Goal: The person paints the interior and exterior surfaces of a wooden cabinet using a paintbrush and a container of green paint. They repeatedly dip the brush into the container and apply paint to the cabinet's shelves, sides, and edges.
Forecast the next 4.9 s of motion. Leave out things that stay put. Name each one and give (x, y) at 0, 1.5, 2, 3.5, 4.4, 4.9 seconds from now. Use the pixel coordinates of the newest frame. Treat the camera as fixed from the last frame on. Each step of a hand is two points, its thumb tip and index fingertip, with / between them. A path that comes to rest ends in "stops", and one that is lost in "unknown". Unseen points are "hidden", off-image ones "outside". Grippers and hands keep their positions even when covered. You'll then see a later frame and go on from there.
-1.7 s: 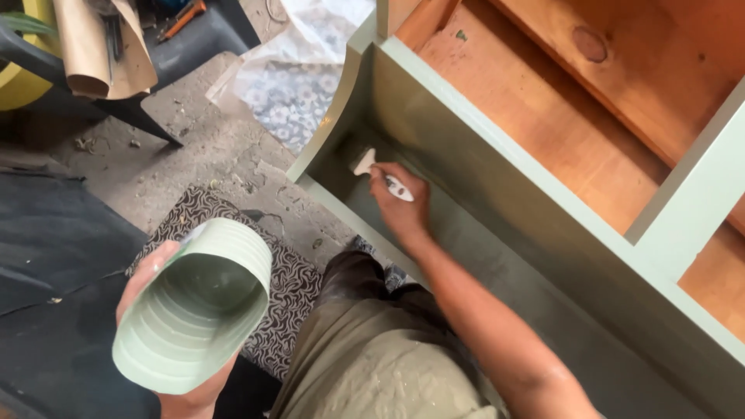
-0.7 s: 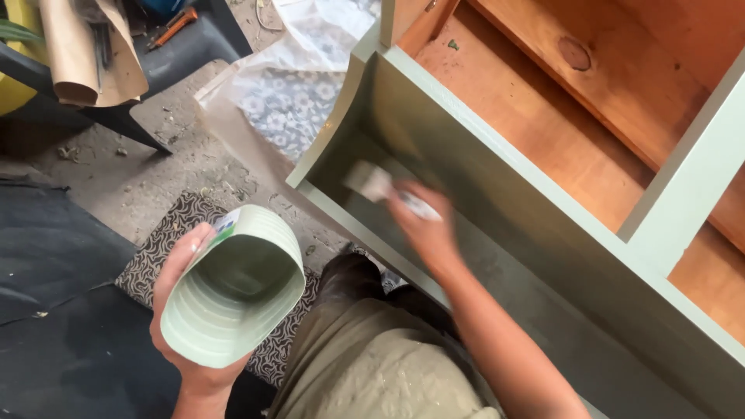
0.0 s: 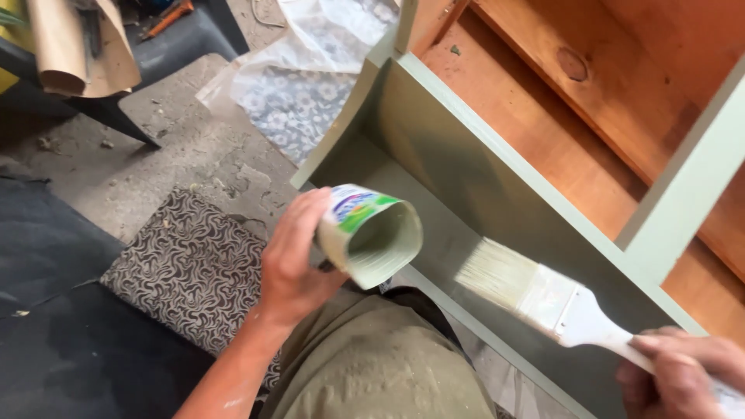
white-handled paintbrush: (594, 324) (636, 368) (493, 279) hidden hidden (504, 263)
cut plastic paint container: (367, 235) (446, 250) (373, 316) (368, 340) (375, 352) (354, 358)
left hand: (365, 252)/(328, 202) (430, 264)/(412, 221) (400, 319)/(349, 293) (366, 333)/(325, 315) (371, 344)/(331, 332) (335, 352)/(310, 337)
right hand: (651, 352)/(627, 343) (655, 369)/(648, 363) (505, 283)/(500, 281) (545, 307)/(547, 304) (561, 314)/(565, 319) (504, 264)/(511, 259)

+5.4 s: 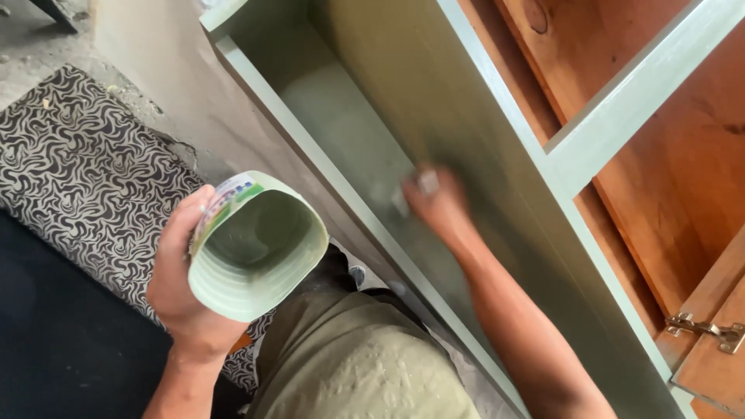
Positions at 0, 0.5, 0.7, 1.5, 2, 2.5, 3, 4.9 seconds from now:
white-handled paintbrush: (410, 193) (514, 315) (498, 300) (426, 229) (373, 176) (474, 304) (451, 281) (378, 193)
cut plastic paint container: (255, 246) (239, 250) (245, 255) (283, 250) (232, 265) (268, 248) (253, 252) hidden
left hand: (254, 242)/(200, 210) (229, 239)/(184, 212) (237, 246)/(191, 217) (284, 245)/(232, 206) (209, 260)/(181, 221) (270, 241)/(230, 200) (268, 235)/(214, 202) unknown
right hand: (411, 188)/(421, 196) (514, 308)/(517, 306) (475, 269)/(481, 272) (524, 335)/(526, 343) (377, 174)/(383, 187) (472, 295)/(477, 303) (452, 282)/(453, 284) (377, 203)/(383, 195)

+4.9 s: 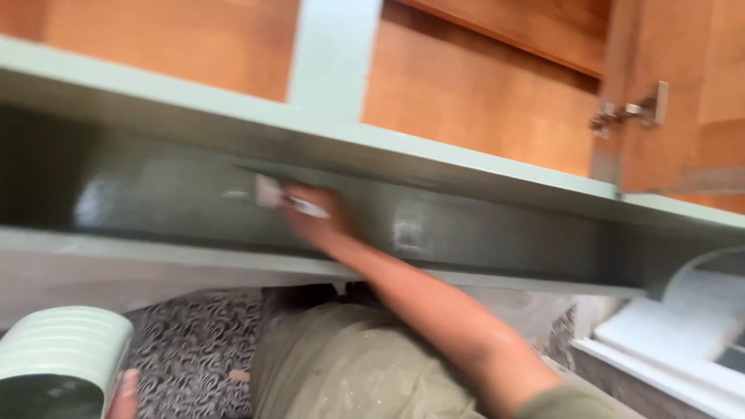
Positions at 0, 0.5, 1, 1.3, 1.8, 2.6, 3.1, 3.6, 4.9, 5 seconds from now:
white-handled paintbrush: (282, 197) (563, 240) (461, 208) (609, 284) (663, 385) (633, 340) (639, 353) (593, 270) (591, 259) (596, 242)
cut plastic paint container: hidden hidden (308, 308) (406, 278) (477, 268) (523, 290) (474, 260) (437, 264) (431, 267) (413, 264)
right hand: (289, 206)/(289, 194) (559, 253)/(548, 242) (459, 220)/(464, 204) (609, 283)/(605, 283) (684, 400)/(673, 383) (630, 350)/(624, 341) outside/(646, 397) (588, 291)/(592, 273) (586, 280)/(577, 273) (587, 263)/(580, 252)

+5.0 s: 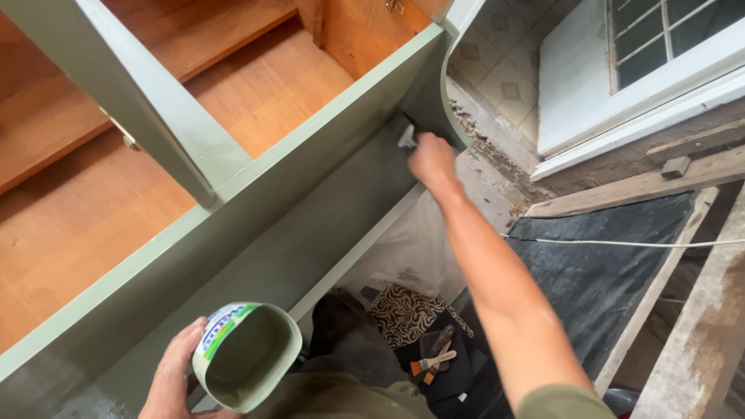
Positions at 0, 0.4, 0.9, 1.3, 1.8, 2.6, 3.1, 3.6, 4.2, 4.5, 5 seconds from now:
white-handled paintbrush: (409, 137) (358, 216) (315, 211) (372, 180) (259, 292) (354, 223) (323, 208) (204, 302) (275, 269) (351, 189) (299, 355)
cut plastic paint container: (246, 354) (245, 360) (218, 389) (184, 410) outside outside outside outside outside outside (187, 386)
left hand: (244, 412)/(200, 332) outside/(195, 335) outside/(167, 367) (182, 410)/(123, 397) outside outside outside outside outside outside (190, 415)/(119, 398)
right hand: (420, 160)/(411, 154) (377, 228)/(364, 222) (328, 237)/(322, 227) (384, 199)/(377, 197) (294, 299)/(276, 293) (380, 232)/(381, 227) (353, 217)/(354, 223) (250, 289)/(243, 295) (316, 269)/(304, 270) (379, 215)/(367, 208) (342, 349)/(310, 344)

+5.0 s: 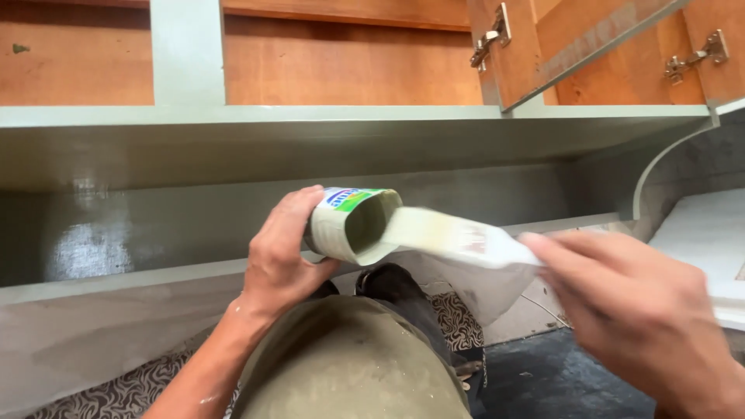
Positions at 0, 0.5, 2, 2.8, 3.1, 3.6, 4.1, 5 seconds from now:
white-handled paintbrush: (506, 248) (424, 226) (471, 217) (356, 200) (507, 199) (470, 184) (369, 184) (548, 205)
cut plastic paint container: (354, 225) (386, 231) (269, 228) (252, 236) (234, 244) (227, 253) (232, 253) (249, 233)
left hand: (334, 248)/(320, 196) (367, 248)/(356, 199) (267, 249)/(229, 198) (250, 250)/(204, 205) (230, 259)/(185, 214) (222, 271)/(175, 224) (223, 252)/(188, 215) (245, 237)/(211, 192)
right hand: (549, 264)/(531, 243) (452, 240)/(452, 244) (481, 244)/(471, 232) (392, 217)/(382, 213) (519, 224)/(509, 220) (491, 200)/(488, 209) (404, 209)/(392, 201) (544, 230)/(534, 216)

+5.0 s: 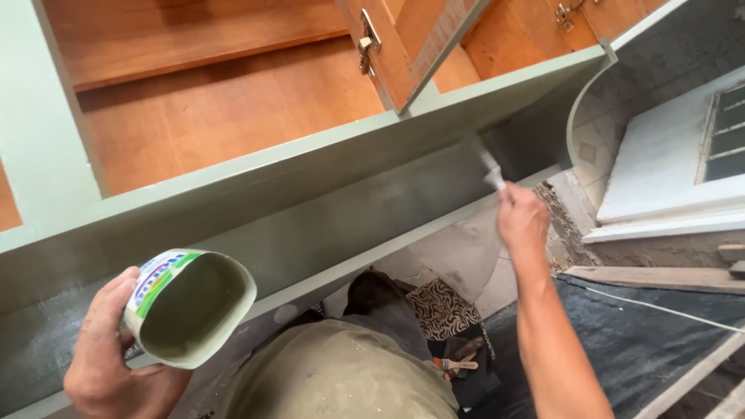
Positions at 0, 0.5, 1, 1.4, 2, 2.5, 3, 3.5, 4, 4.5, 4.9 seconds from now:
white-handled paintbrush: (495, 176) (496, 168) (497, 162) (390, 177) (517, 153) (505, 169) (423, 202) (457, 207) (518, 144) (530, 150) (541, 144)
cut plastic paint container: (190, 307) (193, 313) (226, 297) (253, 280) (299, 270) (298, 268) (314, 257) (301, 266) (348, 255) (388, 251) (403, 247)
left hand: (188, 311)/(133, 282) (188, 321)/(135, 291) (219, 305)/(175, 270) (226, 300)/(219, 248) (279, 284)/(273, 236) (269, 276)/(271, 234) (305, 268)/(286, 212) (275, 283)/(274, 227) (332, 270)/(325, 222) (367, 285)/(360, 215) (384, 275)/(380, 210)
right hand: (498, 201)/(486, 190) (494, 189)/(488, 182) (495, 179)/(490, 177) (423, 194)/(410, 187) (526, 175)/(518, 174) (508, 194)/(500, 189) (440, 224)/(425, 212) (458, 225)/(449, 220) (513, 156)/(516, 147) (525, 166)/(523, 153) (538, 160)/(534, 157)

